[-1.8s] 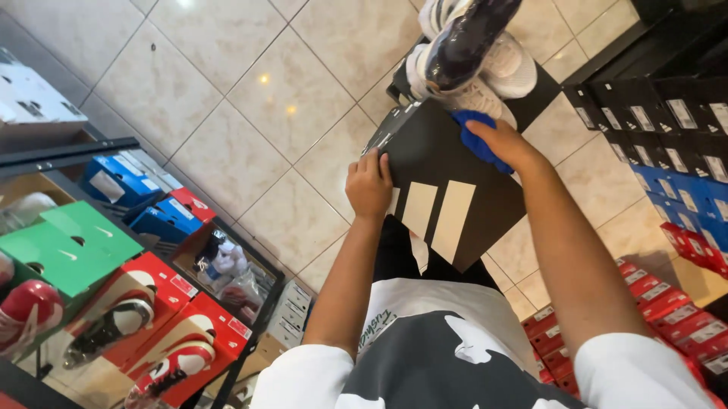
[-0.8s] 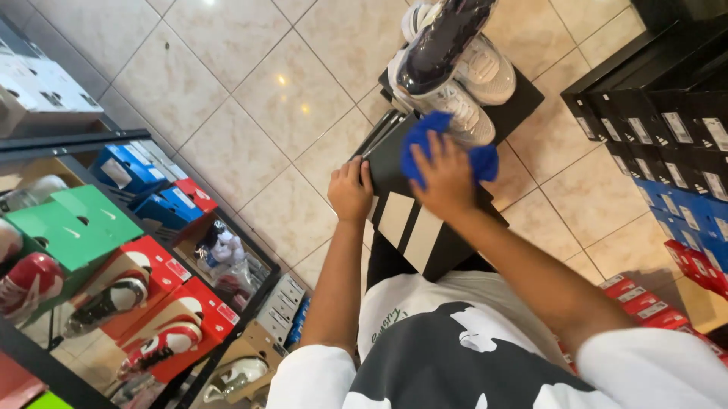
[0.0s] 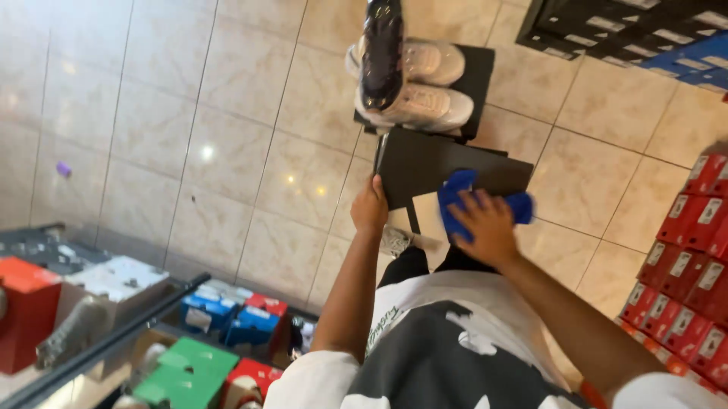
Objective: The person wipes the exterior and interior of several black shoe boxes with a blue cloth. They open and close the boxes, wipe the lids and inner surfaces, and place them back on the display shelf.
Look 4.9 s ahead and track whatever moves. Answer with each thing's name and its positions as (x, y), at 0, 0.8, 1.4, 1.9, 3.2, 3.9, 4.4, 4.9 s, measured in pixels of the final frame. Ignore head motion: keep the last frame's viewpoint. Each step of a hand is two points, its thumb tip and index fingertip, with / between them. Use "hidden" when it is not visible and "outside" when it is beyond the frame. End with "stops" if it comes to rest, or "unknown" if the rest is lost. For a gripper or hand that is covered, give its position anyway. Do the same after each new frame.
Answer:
blue cloth: (478, 204) (543, 176) (441, 209) (333, 258) (342, 285) (342, 139) (358, 114) (383, 105)
black Adidas shoe box: (446, 187) (461, 187) (430, 205) (367, 231) (354, 233) (379, 198) (394, 198) (395, 190)
left hand: (378, 180)/(375, 179) (388, 169)/(387, 176) (435, 235)/(422, 197) (360, 261)/(358, 261) (336, 269)/(349, 264) (398, 148)/(380, 146) (403, 136)/(393, 115) (439, 134)/(433, 117)
right hand: (452, 233)/(449, 203) (551, 160)/(542, 162) (465, 211)/(443, 207) (379, 224)/(370, 176) (373, 227)/(362, 178) (461, 171)/(441, 156) (466, 208)/(461, 174) (466, 209)/(464, 175)

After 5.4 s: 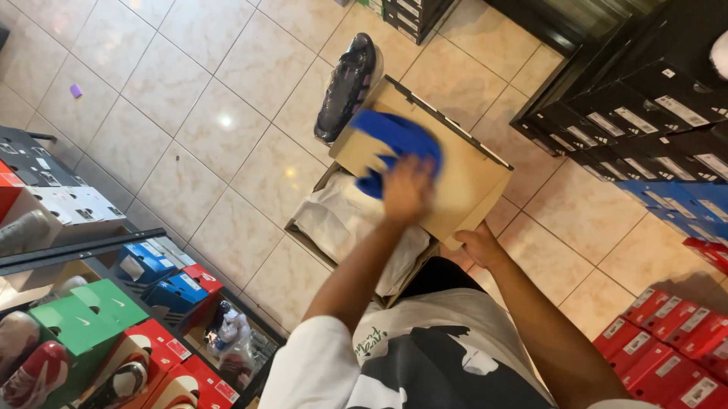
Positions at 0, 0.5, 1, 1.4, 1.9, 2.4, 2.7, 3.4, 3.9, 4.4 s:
blue cloth: (396, 148) (353, 221) (311, 228) (220, 261) (349, 254) (430, 248) (495, 224) (517, 79) (503, 109) (512, 128)
black Adidas shoe box: (389, 210) (399, 229) (431, 224) (418, 232) (438, 232) (560, 221) (620, 137) (565, 1) (540, 53) (544, 70)
left hand: (429, 174)/(434, 157) (336, 244)/(342, 237) (343, 219)/(337, 221) (240, 257)/(234, 246) (370, 234)/(366, 220) (477, 220)/(453, 216) (522, 173)/(497, 178) (527, 44)/(509, 57) (509, 89)/(503, 99) (521, 106)/(511, 117)
right hand: (455, 240)/(458, 209) (472, 266)/(468, 242) (468, 239)/(488, 238) (461, 241)/(478, 237) (478, 240)/(496, 233) (635, 210)/(657, 178) (726, 69)/outside outside (573, 34)/(572, 17) (576, 62)/(572, 36)

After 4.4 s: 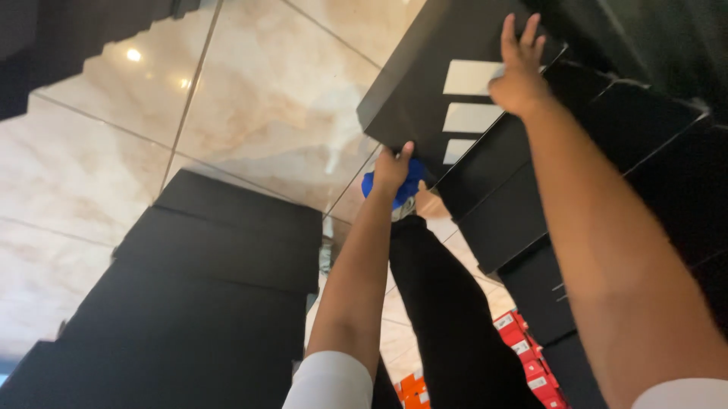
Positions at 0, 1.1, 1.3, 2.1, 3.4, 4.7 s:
blue cloth: (396, 184) outside outside outside outside outside
black Adidas shoe box: (449, 91) (477, 61) stops
left hand: (409, 145)/(395, 146) outside outside outside outside outside
right hand: (508, 90)/(512, 16) outside outside outside outside outside

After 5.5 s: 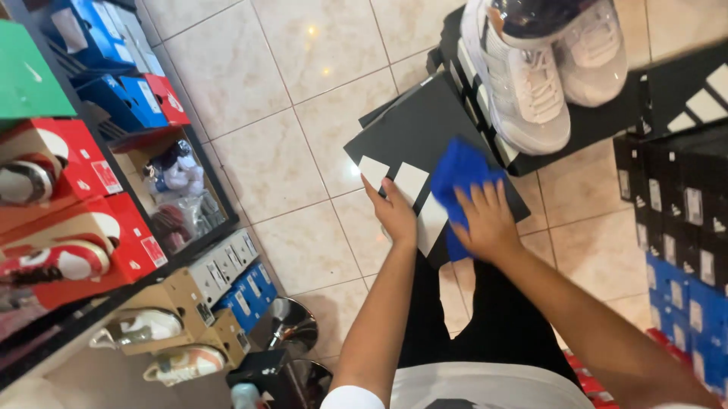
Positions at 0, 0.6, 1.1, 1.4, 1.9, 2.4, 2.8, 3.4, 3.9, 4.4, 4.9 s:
blue cloth: (464, 187) (521, 233) (475, 253) (461, 296) (373, 221) (377, 222) (353, 194) (475, 152) (512, 176) (546, 202) (490, 203)
black Adidas shoe box: (432, 170) (433, 175) (443, 176) (462, 176) (444, 187) (437, 190) (427, 202) (461, 218) (481, 219) (495, 217) (486, 220)
left hand: (387, 181)/(360, 175) (390, 174)/(363, 171) (406, 173)/(378, 176) (410, 187)/(388, 177) (359, 221)/(359, 207) (385, 233)/(383, 217) (357, 211)/(356, 194) (513, 211)/(499, 172) (563, 215)/(567, 187) (583, 253)/(595, 235) (529, 229)/(521, 204)
right hand: (448, 226)/(452, 189) (483, 235)/(501, 228) (473, 245)/(480, 237) (476, 284)/(479, 278) (450, 213)/(482, 193) (437, 204)/(478, 172) (429, 214)/(469, 180) (559, 334)/(545, 227) (624, 309)/(595, 236) (635, 300)/(604, 232) (610, 326)/(575, 242)

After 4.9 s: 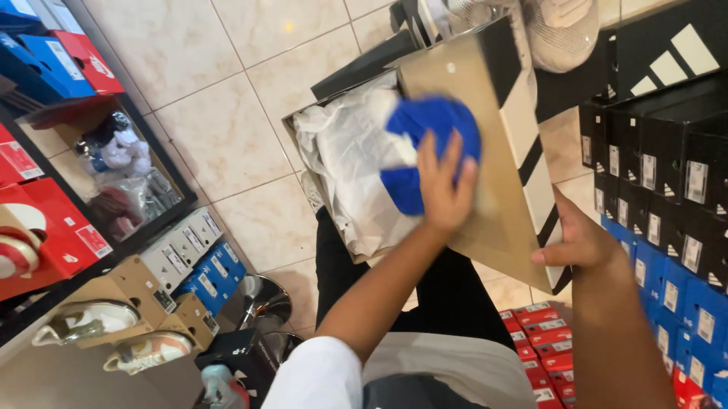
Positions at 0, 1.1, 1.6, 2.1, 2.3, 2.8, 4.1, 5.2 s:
blue cloth: (430, 145) (324, 152) (341, 227) (581, 143) (627, 129) (594, 139) (629, 128) (355, 79)
black Adidas shoe box: (427, 165) (427, 166) (476, 192) outside outside (668, 69) (681, 55) (681, 55)
left hand: (471, 171)/(461, 144) (372, 123)/(357, 107) (372, 175)/(367, 176) (623, 93)/(598, 108) (665, 75)/(621, 90) (599, 103)/(584, 116) (677, 108)/(674, 103) (351, 147)/(340, 137)
right hand: (547, 264)/(518, 181) (455, 201)/(480, 197) (579, 209)/(587, 186) outside outside outside (628, 126)/(619, 114) (325, 91)/(326, 57)

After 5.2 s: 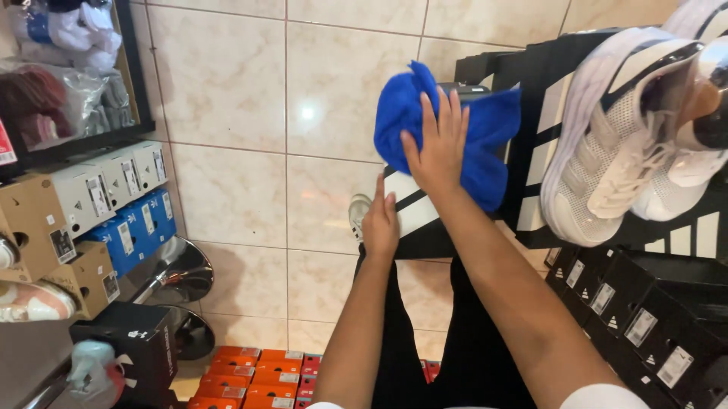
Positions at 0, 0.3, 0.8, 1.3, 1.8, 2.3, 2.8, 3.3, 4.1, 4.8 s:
blue cloth: (446, 134) (463, 115) (463, 109) (466, 133) (479, 164) (490, 228) (470, 233) (455, 223) (449, 280) (389, 289)
black Adidas shoe box: (438, 187) (438, 187) (438, 187) (440, 190) (443, 192) (440, 193) (447, 188) (464, 185) (473, 200) (459, 196)
left hand: (392, 195)/(382, 174) (398, 195)/(379, 172) (397, 193)/(378, 171) (399, 200)/(385, 174) (397, 199)/(378, 174) (400, 205)/(381, 180) (401, 207)/(380, 183) (411, 208)/(387, 184) (423, 213)/(395, 190) (394, 303)/(392, 274)
right hand: (404, 128)/(426, 90) (432, 94)/(440, 95) (434, 106)/(445, 96) (409, 152)/(433, 119) (441, 168)/(501, 149) (473, 222)/(493, 211) (425, 243)/(452, 224) (410, 246)/(446, 224) (423, 289)/(424, 289) (392, 303)/(395, 273)

